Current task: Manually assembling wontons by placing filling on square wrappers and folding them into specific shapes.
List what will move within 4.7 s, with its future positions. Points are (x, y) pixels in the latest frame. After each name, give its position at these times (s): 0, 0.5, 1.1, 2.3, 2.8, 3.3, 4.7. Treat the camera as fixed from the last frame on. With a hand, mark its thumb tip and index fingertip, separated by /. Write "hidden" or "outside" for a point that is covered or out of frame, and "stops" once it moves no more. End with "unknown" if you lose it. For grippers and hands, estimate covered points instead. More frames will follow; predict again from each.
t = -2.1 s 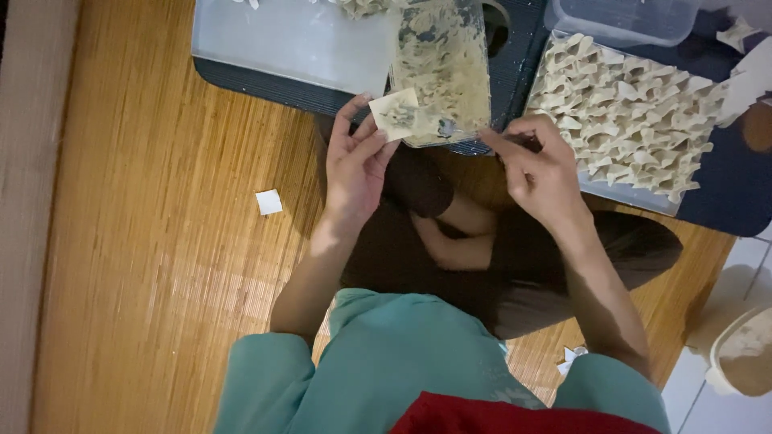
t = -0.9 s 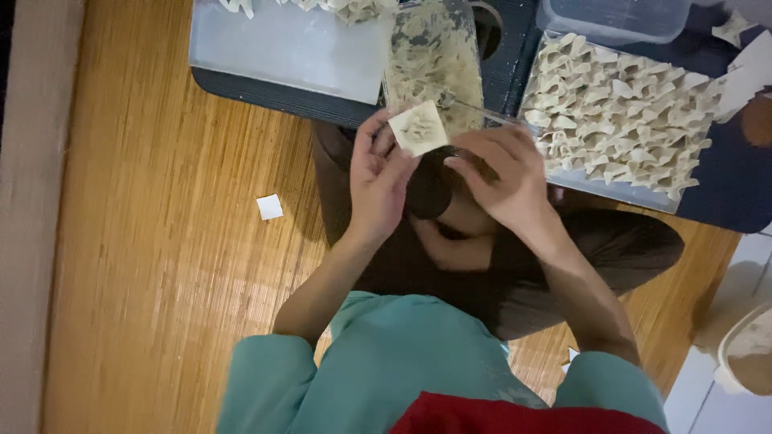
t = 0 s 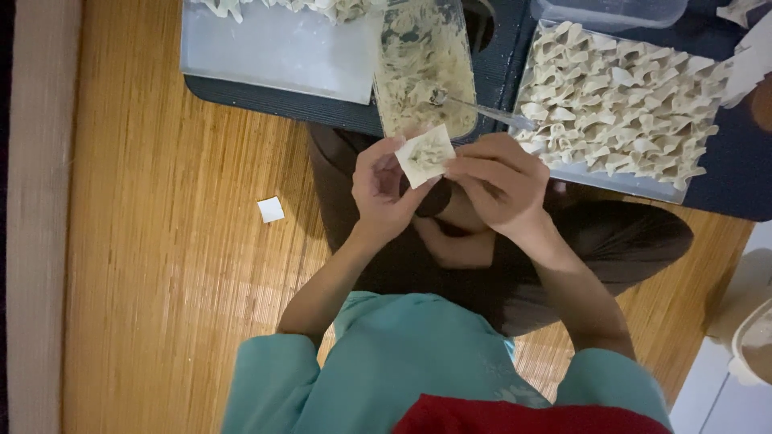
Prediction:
square wonton wrapper with filling: (426, 156) (435, 206) (441, 195) (454, 188) (456, 190) (461, 191) (479, 199)
left hand: (439, 179)/(400, 141) (439, 164)/(423, 139) (430, 188)/(439, 164) (461, 213)/(441, 158) (468, 209)/(447, 162) (463, 203)/(451, 173) (474, 198)/(473, 189)
right hand: (451, 160)/(449, 163) (453, 169)/(456, 162) (467, 201)/(457, 186) (472, 188)/(465, 181) (479, 190)/(478, 184) (483, 185)/(482, 186) (497, 203)/(491, 198)

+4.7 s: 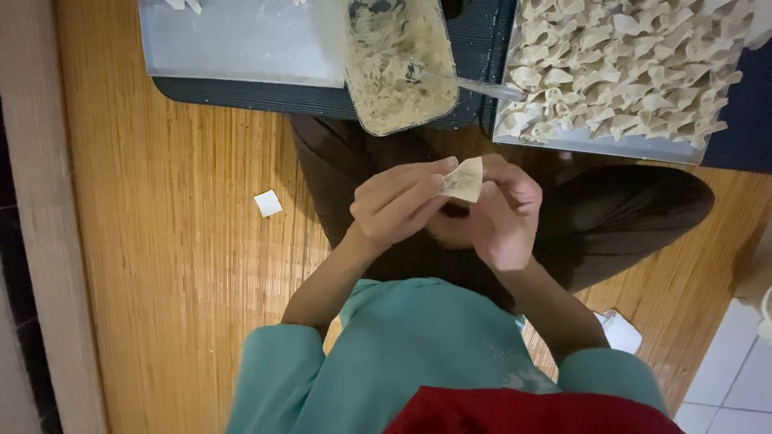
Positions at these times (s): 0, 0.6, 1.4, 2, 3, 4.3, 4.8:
square wonton wrapper with filling: (461, 181) (457, 182) (469, 156) (462, 155) (353, 146) (368, 120) (364, 118)
metal fork: (463, 82) (463, 82) (463, 82) (463, 82) (457, 90) (437, 128) (422, 144)
left hand: (452, 181)/(446, 174) (448, 179)/(442, 174) (439, 177)/(452, 156) (433, 154)/(441, 136) (340, 167)/(332, 133) (357, 143)/(349, 110) (360, 146)/(336, 109)
right hand: (485, 183)/(477, 178) (476, 192)/(470, 181) (478, 172)/(490, 135) (488, 161)/(499, 135) (494, 107)/(498, 84) (469, 154)/(432, 133) (439, 171)/(423, 148)

